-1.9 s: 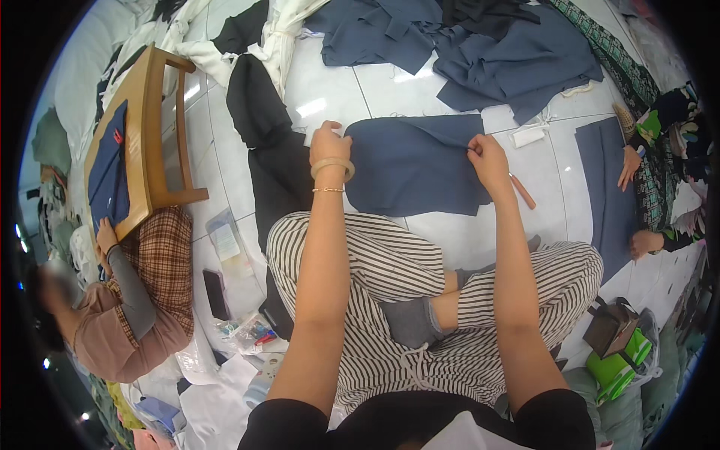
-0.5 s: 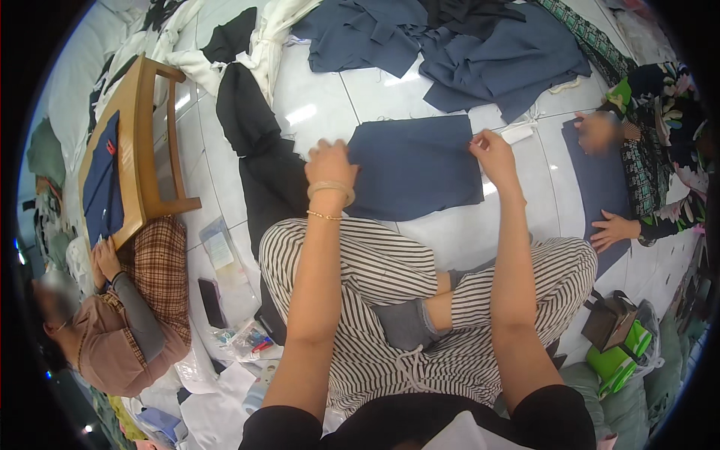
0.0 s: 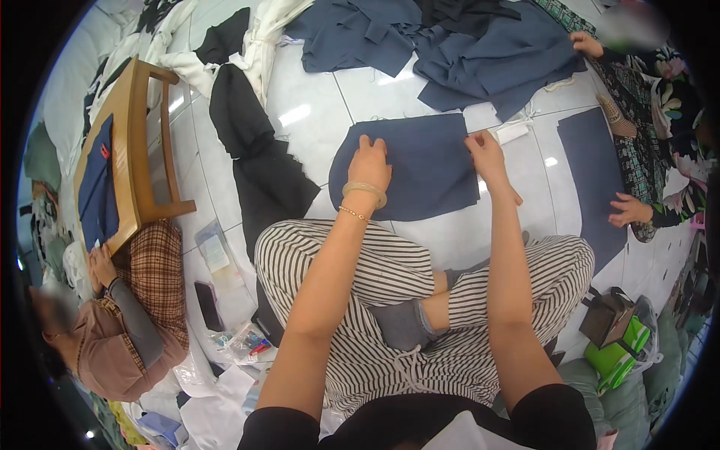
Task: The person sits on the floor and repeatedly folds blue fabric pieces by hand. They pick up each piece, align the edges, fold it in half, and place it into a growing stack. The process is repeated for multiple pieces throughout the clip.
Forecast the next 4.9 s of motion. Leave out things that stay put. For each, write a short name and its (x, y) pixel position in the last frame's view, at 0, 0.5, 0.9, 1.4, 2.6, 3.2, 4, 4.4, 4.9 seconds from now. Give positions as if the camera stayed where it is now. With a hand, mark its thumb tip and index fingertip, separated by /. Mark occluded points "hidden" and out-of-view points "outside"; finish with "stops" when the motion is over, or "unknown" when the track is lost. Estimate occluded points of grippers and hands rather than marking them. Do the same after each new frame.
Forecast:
left hand: (386, 166)/(380, 151) (376, 137)/(371, 137) (376, 132)/(371, 131) (394, 179)/(390, 157) (402, 176)/(387, 160) (416, 200)/(402, 154) (415, 196)/(403, 149) (411, 184)/(402, 153) (416, 195)/(402, 151)
right hand: (466, 142)/(469, 141) (465, 145)/(466, 141) (467, 139)/(463, 132) (436, 149)/(435, 130) (446, 163)/(458, 175) (413, 125)/(417, 122) (375, 128)/(376, 116) (369, 132)/(371, 127) (370, 128)/(375, 127)

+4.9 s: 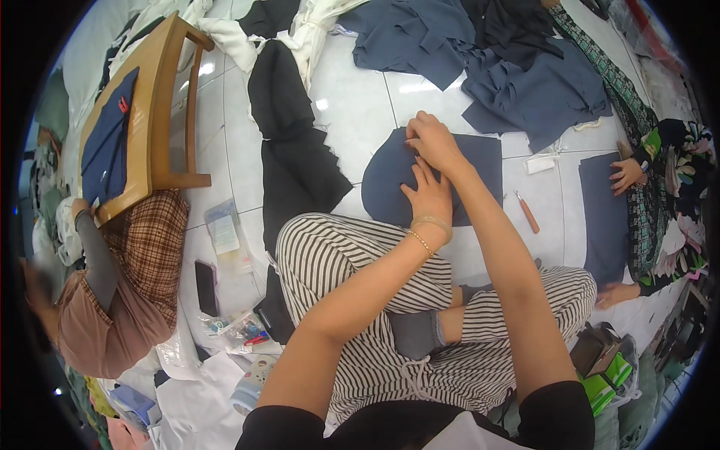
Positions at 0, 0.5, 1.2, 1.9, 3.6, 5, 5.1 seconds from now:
left hand: (441, 208)/(437, 163) (437, 194)/(436, 165) (437, 199)/(438, 165) (441, 171)/(430, 131) (388, 136)/(396, 125) (392, 158)/(392, 150) (433, 173)/(439, 154)
right hand: (411, 134)/(416, 135) (411, 137)/(417, 136) (487, 189)/(496, 196) (454, 107)/(454, 98) (501, 163)/(497, 151) (492, 163)/(492, 154) (490, 160)/(495, 151)

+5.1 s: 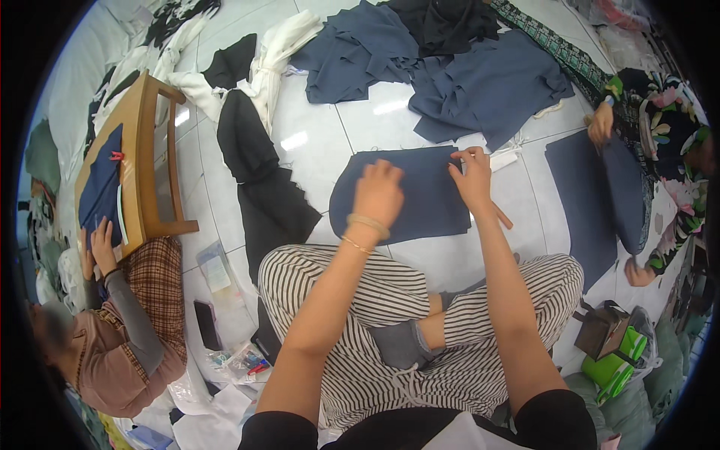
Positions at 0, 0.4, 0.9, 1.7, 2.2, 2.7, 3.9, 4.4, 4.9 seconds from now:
blue fabric piece: hidden hidden hidden (351, 66) (339, 93) (341, 142) (405, 175) (434, 171) (412, 179)
blue fabric piece: hidden hidden hidden hidden hidden (321, 147) (321, 151) (312, 201) (312, 201)
left hand: (395, 191)/(398, 172) (421, 223)/(430, 186) (253, 429)/(236, 417) (296, 213)/(286, 201) (354, 152)/(332, 129) (295, 144)/(305, 150) (275, 142)/(282, 140) (362, 146)/(356, 142) (367, 152)/(372, 154)
right hand: (450, 167)/(454, 158) (457, 145)/(459, 145) (453, 140)/(460, 126) (345, 115)/(346, 103) (375, 122)/(362, 123) (403, 182)/(401, 178) (442, 153)/(444, 163) (448, 145)/(442, 146) (455, 150)/(450, 144)

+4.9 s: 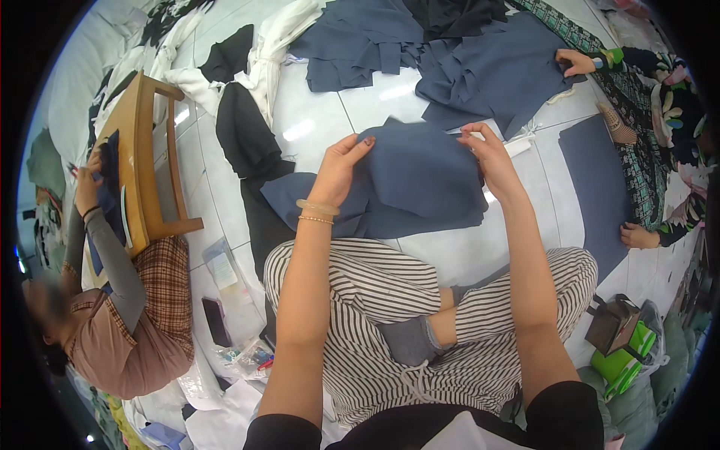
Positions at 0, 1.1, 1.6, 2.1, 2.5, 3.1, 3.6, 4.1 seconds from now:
blue fabric piece: (421, 169) (416, 171) (423, 156) (403, 133) (422, 151) (412, 183) stops
left hand: (372, 142)/(377, 144) (394, 159)/(401, 138) (394, 152)/(377, 132) (422, 163)/(395, 128) (353, 160)/(365, 154) (359, 162)/(357, 173) (353, 165)/(352, 152) (358, 164)/(352, 153)
right hand: (466, 137)/(460, 131) (409, 171)/(415, 154) (464, 133)/(454, 109) (454, 183)/(428, 113) (497, 147)/(483, 128) (455, 169)/(465, 174) (469, 175)/(475, 178) (473, 190)/(480, 190)

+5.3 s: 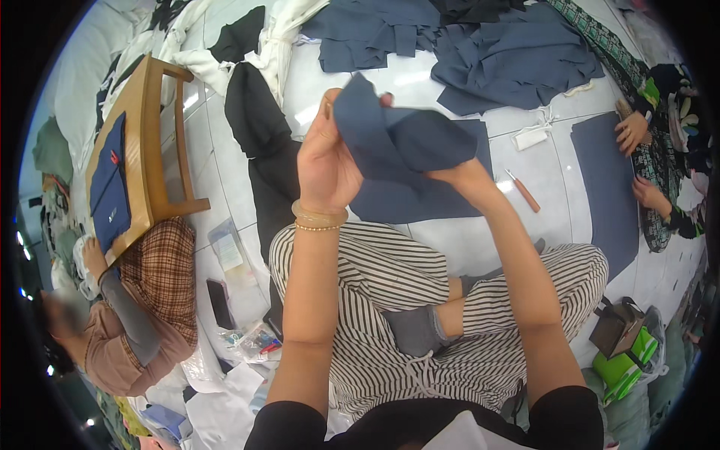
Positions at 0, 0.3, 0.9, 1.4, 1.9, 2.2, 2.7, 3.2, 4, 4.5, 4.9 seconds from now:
blue fabric piece: (394, 137) (398, 144) (384, 161) (385, 145) (420, 164) (417, 168) (424, 129) (423, 167) stops
left hand: (327, 112)/(341, 94) (312, 122)/(315, 115) (322, 147)/(308, 137) (317, 124)/(315, 132) (368, 152)/(365, 130) (354, 151)/(352, 127) (340, 146)/(353, 121) (345, 176)/(367, 165) (413, 167)/(414, 161) (402, 158)/(413, 154) (399, 152)/(416, 149)
right hand: (426, 168)/(422, 134) (466, 148)/(464, 137) (411, 211)/(411, 192) (456, 157)/(457, 154) (481, 132)/(482, 136) (471, 151)/(481, 157) (504, 142)/(494, 140) (499, 164)/(489, 164) (495, 171)/(489, 180) (449, 166)/(442, 157) (415, 196)/(416, 190)

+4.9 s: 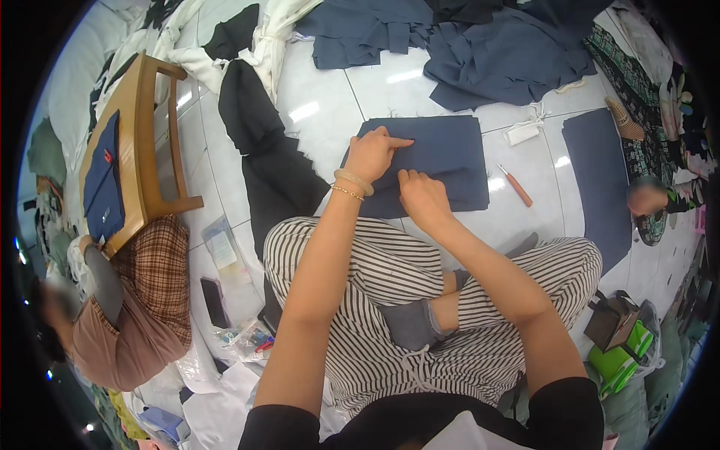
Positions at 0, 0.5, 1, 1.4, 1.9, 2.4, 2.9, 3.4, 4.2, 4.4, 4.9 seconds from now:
left hand: (391, 148)/(408, 145) (390, 148)/(407, 146) (386, 140)/(398, 131) (364, 146)/(354, 136) (371, 140)/(367, 131) (372, 130)/(372, 124) (388, 142)/(388, 141) (388, 164)/(382, 149) (403, 167)/(384, 146) stops
right hand: (407, 192)/(409, 186) (407, 213)/(403, 209) (403, 189)/(394, 179) (426, 163)/(430, 154) (426, 163)/(430, 154) (431, 176)/(418, 161) (425, 188)/(405, 192) (483, 150)/(487, 159) (463, 162)/(463, 154) (472, 174)/(469, 171) (468, 195)/(464, 198)

